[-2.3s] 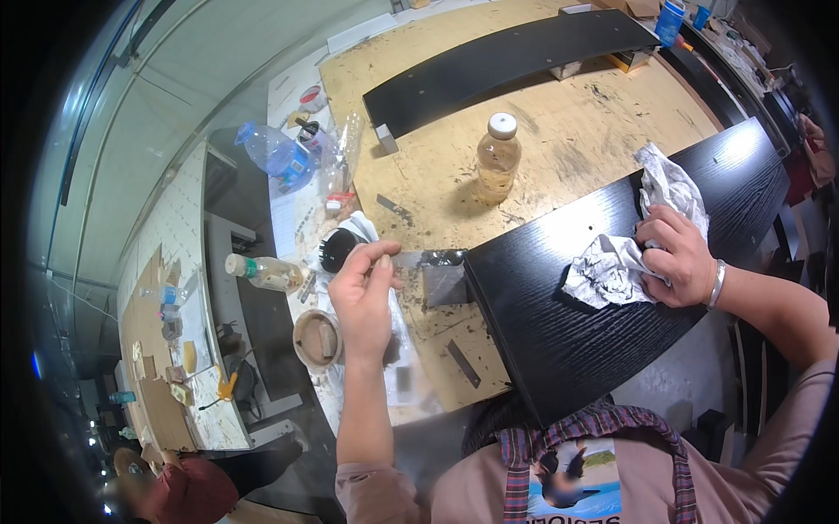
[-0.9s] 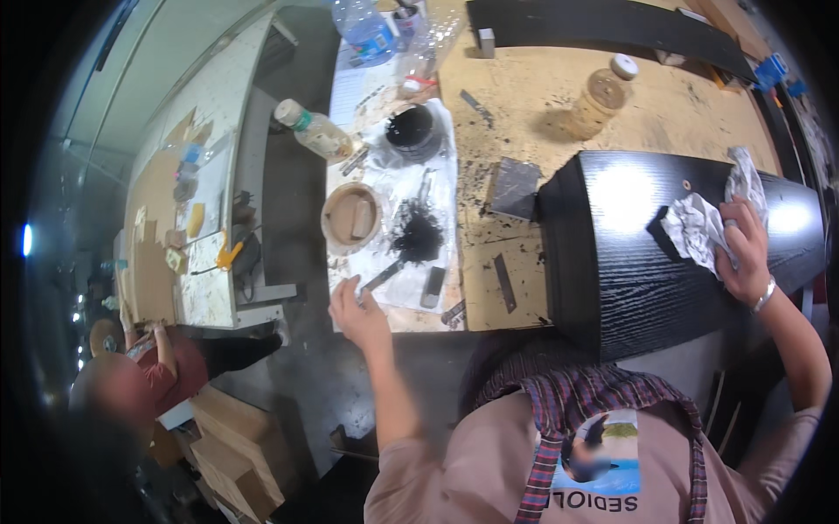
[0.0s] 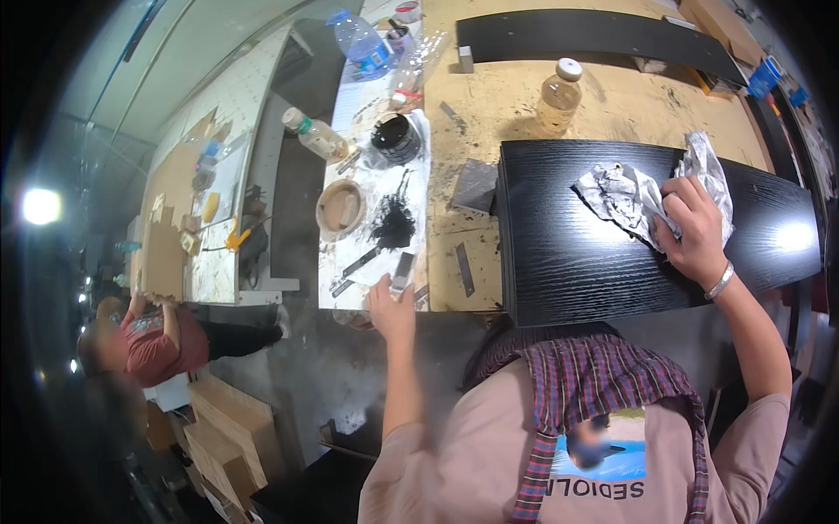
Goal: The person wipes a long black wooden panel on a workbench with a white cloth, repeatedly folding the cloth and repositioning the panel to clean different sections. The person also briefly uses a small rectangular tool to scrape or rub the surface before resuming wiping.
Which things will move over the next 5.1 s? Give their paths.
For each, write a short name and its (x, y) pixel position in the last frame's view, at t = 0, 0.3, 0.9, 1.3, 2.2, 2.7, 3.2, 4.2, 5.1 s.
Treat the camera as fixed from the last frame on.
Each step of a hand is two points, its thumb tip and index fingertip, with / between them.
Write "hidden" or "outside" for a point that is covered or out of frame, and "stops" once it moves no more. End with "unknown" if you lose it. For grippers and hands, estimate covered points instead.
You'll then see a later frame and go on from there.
stained white cloth: (642, 199) (643, 195) (648, 218) (636, 218) (636, 218) (633, 218) (618, 250) (391, 254) (397, 252)
small rectangular sanding block: (402, 271) (402, 270) (438, 221) (497, 230) (509, 252) (497, 331) (498, 310) (693, 185) (516, 142)
left hand: (410, 288)/(388, 276) (406, 286)/(391, 276) (433, 250)/(415, 229) (487, 245)/(489, 216) (493, 267)/(501, 238) (490, 343)/(485, 324) (493, 331)/(481, 305) (385, 271)/(369, 232) (395, 268)/(383, 232)
right hand: (661, 219)/(671, 214) (659, 218)/(670, 213) (667, 172)/(664, 160) (635, 204)/(653, 190) (638, 202)/(652, 189) (636, 203)/(647, 186) (635, 257)/(620, 224) (689, 206)/(683, 184) (525, 158)/(539, 154)

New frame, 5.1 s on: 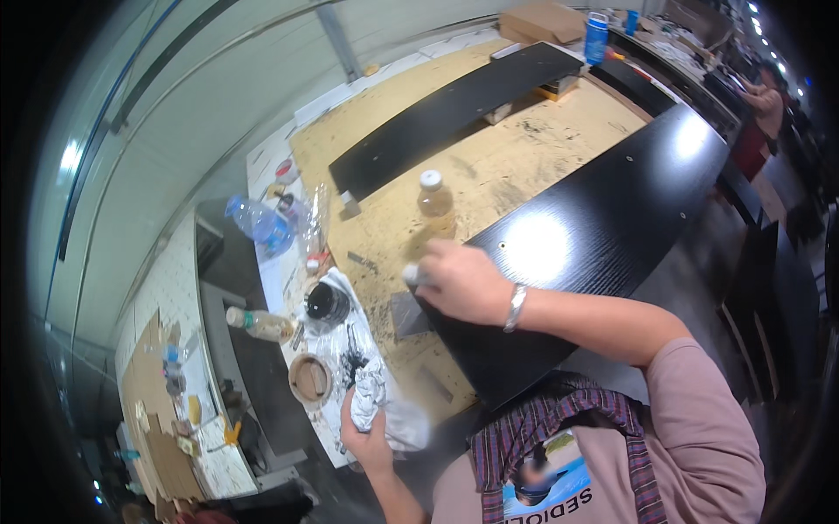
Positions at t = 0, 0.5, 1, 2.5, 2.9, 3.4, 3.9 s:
stained white cloth: (375, 400) (345, 381) (559, 237) (595, 174) (590, 177) (586, 175) (581, 173)
small rectangular sanding block: (417, 275) (588, 148) (648, 117) (676, 105) (677, 104) (684, 117) (685, 120)
left hand: (379, 412)/(355, 389) (337, 390)/(311, 365) (557, 247)/(536, 199) (592, 178)/(584, 150) (588, 181)/(579, 153) (585, 182)/(577, 152) (583, 177)/(571, 151)
right hand: (431, 282)/(440, 272) (586, 159)/(592, 163) (649, 119)/(653, 121) (676, 108)/(673, 107) (677, 108)/(675, 106) (688, 121)/(681, 116) (691, 126)/(683, 119)

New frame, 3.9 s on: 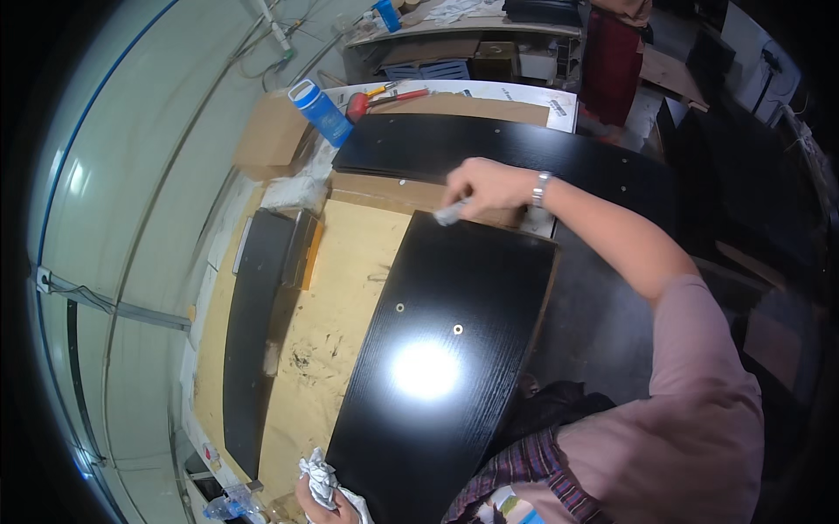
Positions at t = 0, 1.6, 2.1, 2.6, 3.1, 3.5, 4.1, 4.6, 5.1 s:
stained white cloth: (325, 485) (320, 475) (325, 474) (334, 483) outside (324, 523) (328, 522) (323, 522) outside
small rectangular sanding block: (452, 212) (553, 278) (553, 279) (487, 458) outside outside outside outside (490, 485)
left hand: (331, 484)/(304, 473) (327, 481)/(299, 469) (326, 482)/(302, 465) (335, 490)/(308, 474) outside/(293, 520) outside/(292, 515) outside/(294, 512) outside/(292, 514) outside/(295, 523)
right hand: (467, 216)/(449, 208) (554, 286)/(552, 268) (549, 298)/(547, 278) (492, 459)/(481, 452) outside outside outside outside (475, 503)/(480, 490)

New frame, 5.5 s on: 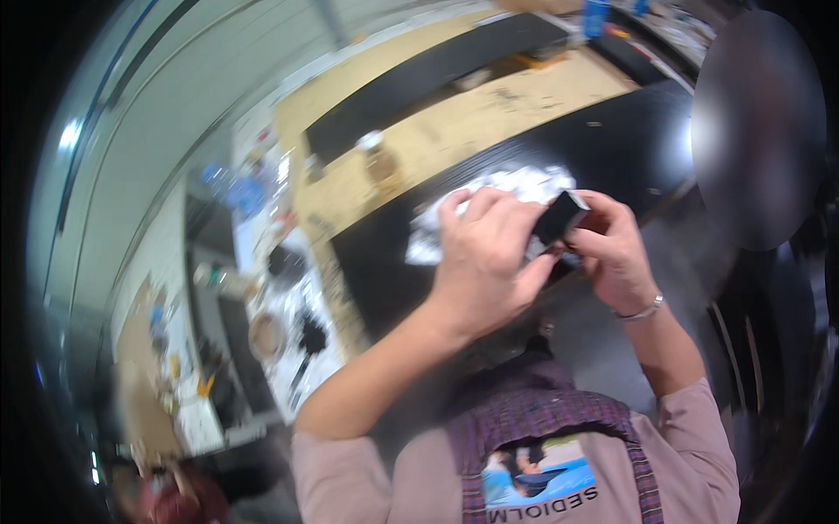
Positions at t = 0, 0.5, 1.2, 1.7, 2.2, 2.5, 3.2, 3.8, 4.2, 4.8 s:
stained white cloth: (492, 199) (479, 228) (656, 185) (655, 180) (712, 133) (653, 105) (612, 67) (638, 71) (662, 82) (624, 71)
small rectangular sanding block: (557, 219) (336, 353) stops
left hand: (545, 260)/(538, 207) (349, 363)/(331, 355) (306, 349)/(299, 340) (292, 281)/(289, 262) (646, 166)/(628, 118) (666, 144)/(663, 110) (634, 85)/(623, 72) (656, 85)/(647, 75) (664, 78)/(657, 80) (586, 32)/(585, 48)
right hand: (571, 228)/(557, 198) (510, 239)/(498, 180) (680, 224)/(671, 193) (667, 214)/(658, 191) (727, 163)/(725, 135) (725, 156)/(725, 143) (707, 146)/(709, 147) (688, 153)/(688, 148) (699, 136)/(699, 129) (665, 70)/(656, 61)

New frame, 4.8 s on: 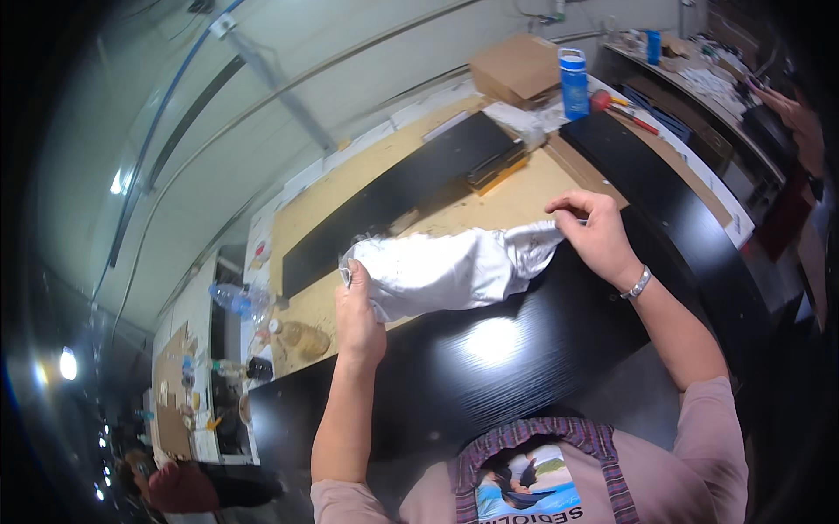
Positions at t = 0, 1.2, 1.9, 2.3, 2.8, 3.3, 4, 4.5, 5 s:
stained white cloth: (448, 269) (287, 394) (266, 392) (286, 363) (292, 360) (270, 374) (303, 370) (519, 250) (583, 220)
white-capped bottle of amber liquid: (302, 339) (302, 339) (296, 325) (285, 297) (299, 278) (305, 308) (323, 324) stops
left hand: (355, 259)/(385, 258) (297, 418)/(292, 398) (251, 383)/(257, 375) (278, 351)/(280, 336) (286, 349)/(291, 336) (258, 368)/(262, 352) (305, 377)/(313, 359) (527, 270)/(544, 255) (587, 231)/(602, 226)
right hand: (551, 227)/(540, 212) (272, 383)/(273, 387) (289, 320)/(293, 311) (286, 321)/(285, 317) (302, 316)/(304, 310) (301, 300)/(306, 289) (400, 259)/(404, 232) (634, 231)/(641, 242) (634, 229)/(637, 248)

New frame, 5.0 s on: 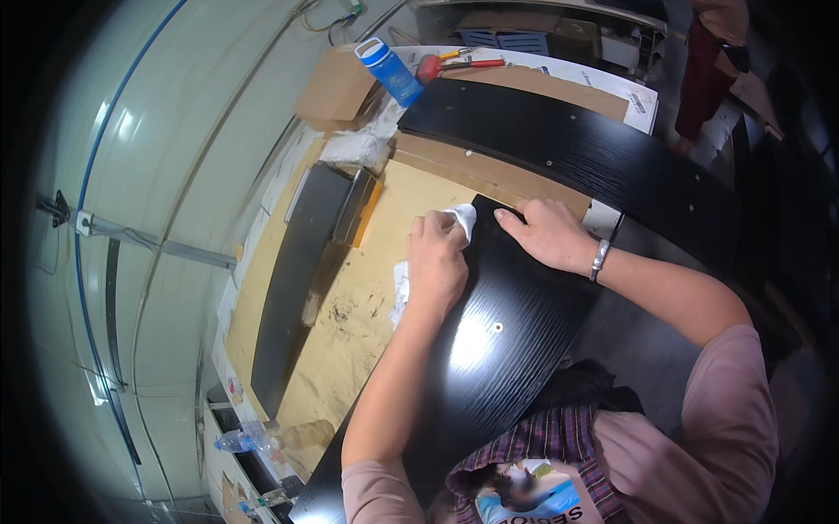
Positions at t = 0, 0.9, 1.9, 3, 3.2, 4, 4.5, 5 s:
stained white cloth: (439, 238) (431, 230) (428, 287) (458, 246) (461, 248) (369, 386) (389, 449) (415, 449)
left hand: (451, 246)/(464, 231) (448, 244)/(452, 239) (427, 337)/(435, 313) (471, 270)/(477, 242) (474, 273)/(480, 240) (304, 420)/(310, 405) outside/(341, 517) outside
right hand: (499, 215)/(521, 225) (497, 223)/(523, 227) (504, 223)/(522, 221) (506, 216)/(526, 224) (509, 223)/(529, 229) (510, 226)/(521, 227) (537, 156)/(538, 142) (380, 416)/(358, 395)

